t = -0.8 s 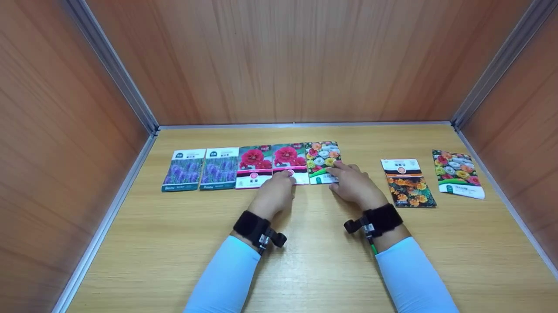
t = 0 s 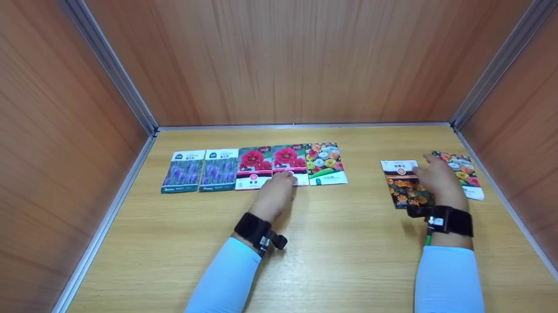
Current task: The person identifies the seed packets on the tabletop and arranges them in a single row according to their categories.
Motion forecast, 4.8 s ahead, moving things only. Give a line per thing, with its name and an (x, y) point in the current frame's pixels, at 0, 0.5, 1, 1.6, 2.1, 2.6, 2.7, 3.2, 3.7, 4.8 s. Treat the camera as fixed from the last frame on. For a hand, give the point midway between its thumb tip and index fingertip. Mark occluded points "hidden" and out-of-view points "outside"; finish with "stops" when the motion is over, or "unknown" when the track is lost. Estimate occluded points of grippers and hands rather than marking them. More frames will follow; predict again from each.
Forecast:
multicolored flower seed packet: (459, 174) (457, 173) (449, 163) (365, 155) (360, 160) stops
orange marigold seed packet: (407, 183) (407, 183) (407, 183) (407, 183) (407, 183) (415, 177) (422, 174) (431, 173) stops
right hand: (415, 159) (457, 185) (455, 161) (374, 158) (377, 165) (404, 187) (410, 187) (377, 161) (352, 171) (391, 165)

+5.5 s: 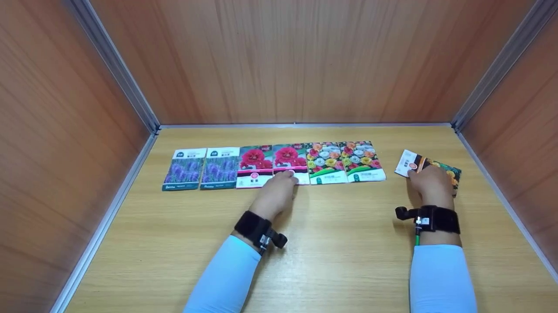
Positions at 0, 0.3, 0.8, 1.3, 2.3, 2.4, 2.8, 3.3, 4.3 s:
orange marigold seed packet: (428, 172) (428, 172) (428, 170) (421, 165) (400, 159) (400, 159) (400, 158) (398, 159) hidden
right hand: (415, 175) (409, 174) (413, 177) (413, 178) (390, 167) stops

